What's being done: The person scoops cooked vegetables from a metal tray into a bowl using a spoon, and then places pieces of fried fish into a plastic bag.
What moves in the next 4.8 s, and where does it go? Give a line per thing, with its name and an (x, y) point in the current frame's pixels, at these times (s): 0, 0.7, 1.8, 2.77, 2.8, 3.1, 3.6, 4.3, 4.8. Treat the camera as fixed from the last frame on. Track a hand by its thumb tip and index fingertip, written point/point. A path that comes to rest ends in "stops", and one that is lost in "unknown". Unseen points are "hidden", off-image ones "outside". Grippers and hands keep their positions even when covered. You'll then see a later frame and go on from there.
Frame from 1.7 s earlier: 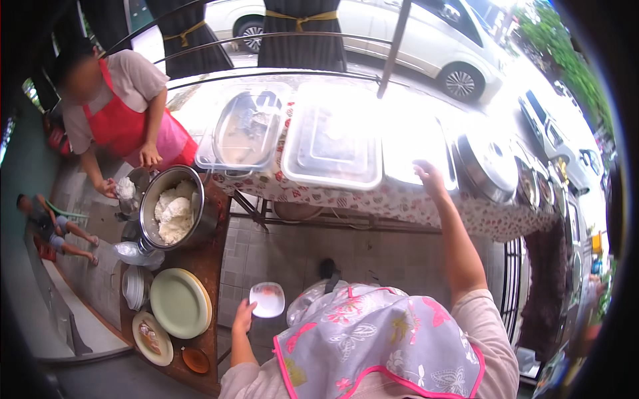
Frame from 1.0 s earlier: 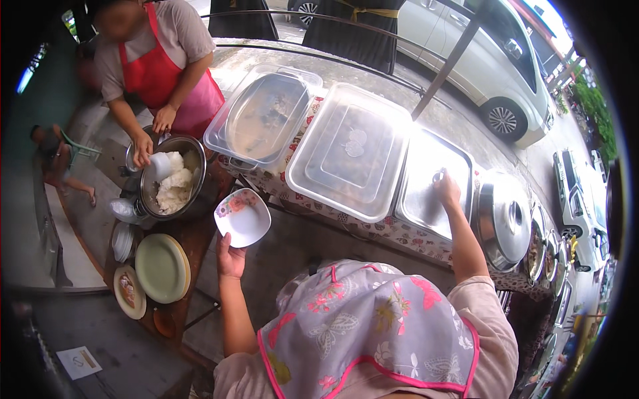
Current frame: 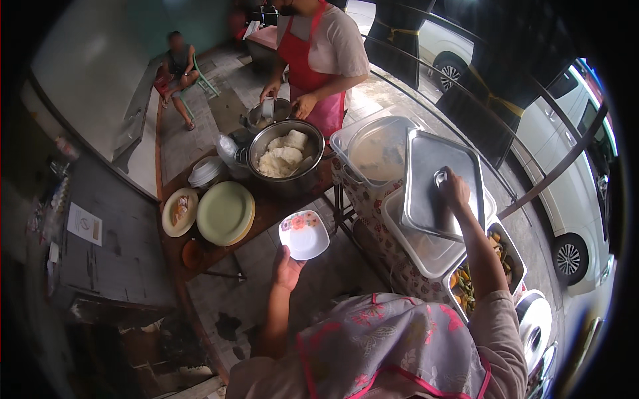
white floral bowl: (304, 235) (226, 247) (321, 240) (275, 183) (277, 180) (259, 202) (209, 267) (238, 293) (295, 174)
rectangular steel tray lid: (443, 184) (294, 114) (331, 56) stops
left hand: (282, 247)/(290, 236) (211, 270)/(216, 252) (298, 249)/(308, 238) (254, 194)/(266, 186) (253, 188)/(265, 181) (237, 213)/(246, 199) (197, 285)/(202, 271) (222, 309)/(227, 293) (260, 172)/(281, 162)
right hand: (447, 180)/(444, 173) (298, 110)/(297, 100) (416, 288)/(414, 283) (438, 354)/(438, 348) (437, 358)/(437, 352) (431, 285)/(426, 279) (387, 204)/(381, 200) (370, 126)/(372, 115) (328, 134)/(331, 132)

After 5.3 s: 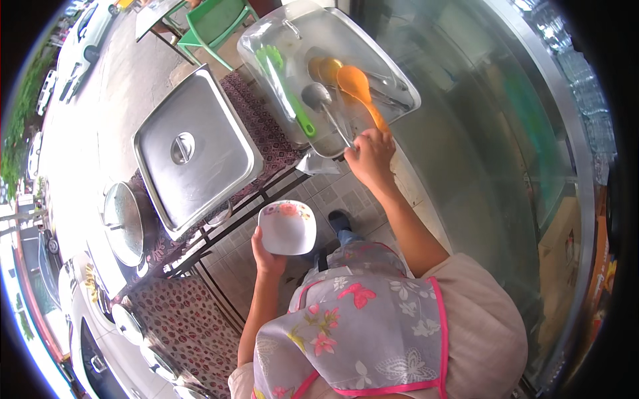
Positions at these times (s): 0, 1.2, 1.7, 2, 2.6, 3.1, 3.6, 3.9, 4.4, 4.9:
white floral bowl: (287, 227) (367, 262) (330, 182) (314, 168) (301, 117) (286, 110) (297, 103) (306, 95) (310, 101) (311, 107)
metal serving spoon: (326, 111) hidden (512, 212) (464, 95) (375, 69) (352, 43) (354, 49) (364, 55) (355, 53) (380, 62)
left hand: (257, 228)/(273, 213) (354, 244)/(366, 248) (307, 173)/(316, 174) (293, 161)/(302, 163) (284, 111)/(293, 117) (269, 109)/(278, 112) (283, 104)/(290, 107) (292, 99)/(299, 101) (295, 104)/(302, 106) (294, 106)/(302, 110)
right hand: (350, 151)/(358, 148) (483, 380)/(481, 379) (494, 219)/(495, 216) (462, 132)/(458, 130) (395, 107)/(392, 108) (377, 75)/(374, 76) (378, 82)/(376, 82) (385, 87)/(383, 88) (378, 91)/(375, 93) (395, 97)/(394, 96)

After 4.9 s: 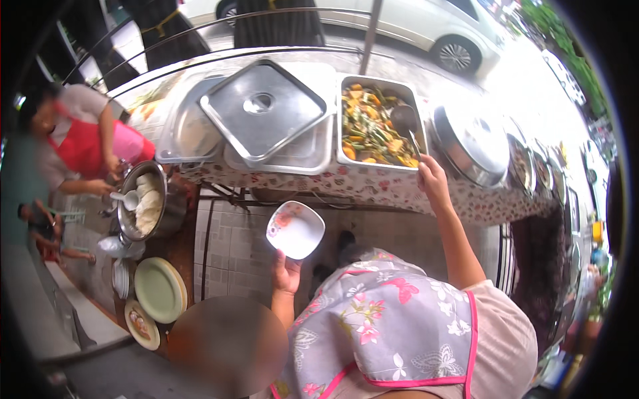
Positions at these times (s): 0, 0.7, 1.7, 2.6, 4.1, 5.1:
white floral bowl: (296, 229) (344, 198) (345, 180) (358, 143) (376, 133) (369, 139)
metal serving spoon: (410, 133) (423, 116) (396, 122) (411, 123) (418, 99) (406, 136)
left hand: (278, 251)/(284, 237) (324, 213)/(328, 204) (330, 195)/(330, 187) (346, 156)/(344, 151) (358, 139)/(357, 133) (354, 147)/(351, 140)
right hand: (421, 164)/(414, 157) (439, 130)/(437, 125) (407, 131)/(405, 129) (428, 128)/(419, 124) (428, 116)/(426, 105) (418, 146)/(413, 143)

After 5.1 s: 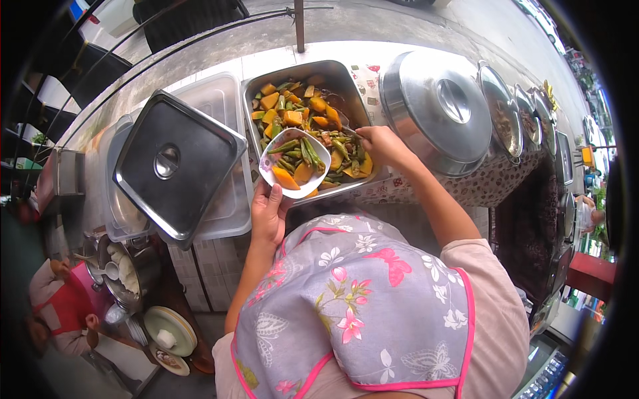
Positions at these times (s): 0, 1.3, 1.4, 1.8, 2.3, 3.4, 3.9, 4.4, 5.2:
white floral bowl: (295, 163) (304, 137) (304, 136) (291, 147) (288, 153) (314, 107) (318, 107) (300, 118) (253, 109)
metal serving spoon: (346, 128) (324, 108) (322, 115) (354, 89) (328, 121) (344, 97) (333, 107) (340, 106) (349, 146)
left hand: (277, 184)/(274, 169) (286, 155)/(285, 142) (287, 155)/(286, 142) (274, 171)/(272, 157) (272, 177)/(267, 162) (298, 125)/(295, 112) (301, 125)/(298, 112) (285, 136)/(280, 123) (234, 136)/(234, 125)
right hand: (364, 139)/(358, 133) (371, 144)/(355, 123) (369, 149)/(353, 128) (371, 114)/(366, 104) (343, 129)/(333, 124) (363, 149)/(361, 119) (355, 160)/(350, 132) (368, 153)/(366, 129) (372, 166)/(366, 154)

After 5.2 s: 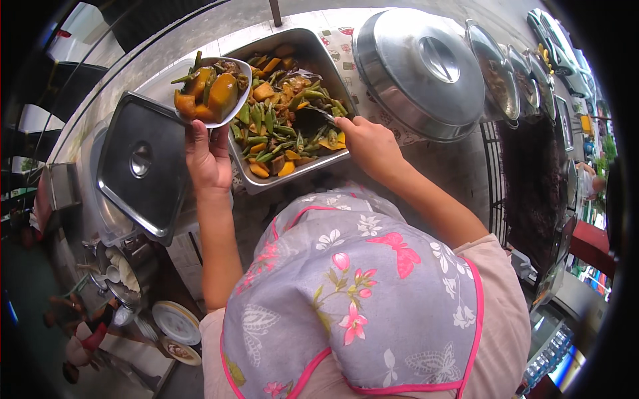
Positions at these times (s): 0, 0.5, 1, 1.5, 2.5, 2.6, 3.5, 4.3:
white floral bowl: (213, 92) (225, 98) (231, 101) (237, 101) (274, 90) (274, 89) (271, 93) (238, 108)
metal serving spoon: (323, 116) (330, 61) (332, 108) (335, 98) (312, 54) (308, 56) (304, 79) (307, 68)
left hand: (195, 124)/(196, 112) (207, 132)/(208, 118) (215, 133)/(211, 119) (222, 130)/(217, 120) (255, 114)/(251, 99) (256, 114)/(251, 99) (256, 120)/(249, 104) (223, 136)/(218, 123)
right hand: (351, 136)/(343, 123) (348, 71)/(341, 62) (354, 111)/(348, 109) (366, 103)/(356, 101) (359, 79)/(344, 60) (351, 88)/(340, 65) (340, 130)/(337, 105) (332, 88)/(329, 80)

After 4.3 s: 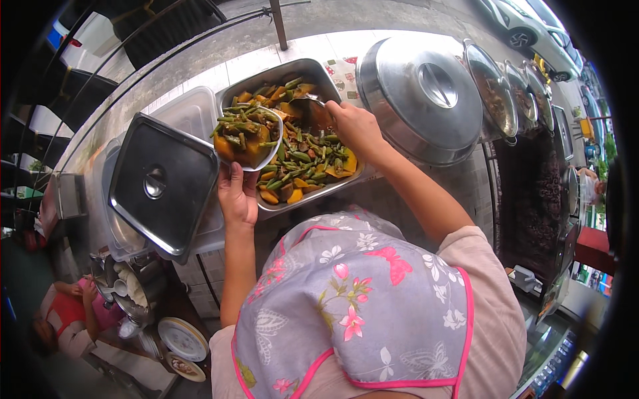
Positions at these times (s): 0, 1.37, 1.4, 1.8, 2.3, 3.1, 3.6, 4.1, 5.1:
white floral bowl: (249, 138) (255, 140) (256, 140) (276, 131) (248, 128) (248, 127) (249, 126) (250, 127) (260, 124)
metal serving spoon: (313, 99) (327, 102) (325, 99) (296, 100) (340, 104) (336, 115) (336, 113) (327, 114) (341, 105)
left hand: (235, 165)/(230, 151) (243, 166)/(239, 154) (245, 166)/(241, 155) (261, 156)/(258, 143) (236, 158)/(231, 145) (234, 155)/(232, 143) (236, 154)/(232, 142) (239, 155)/(235, 144) (246, 153)/(242, 141)
right hand: (336, 118)/(333, 110) (367, 110)/(356, 108) (369, 105)/(357, 103) (353, 109)/(335, 97) (363, 113)/(358, 105) (366, 126)/(354, 116) (354, 130)/(350, 121) (360, 129)/(350, 122) (374, 122)/(364, 110)

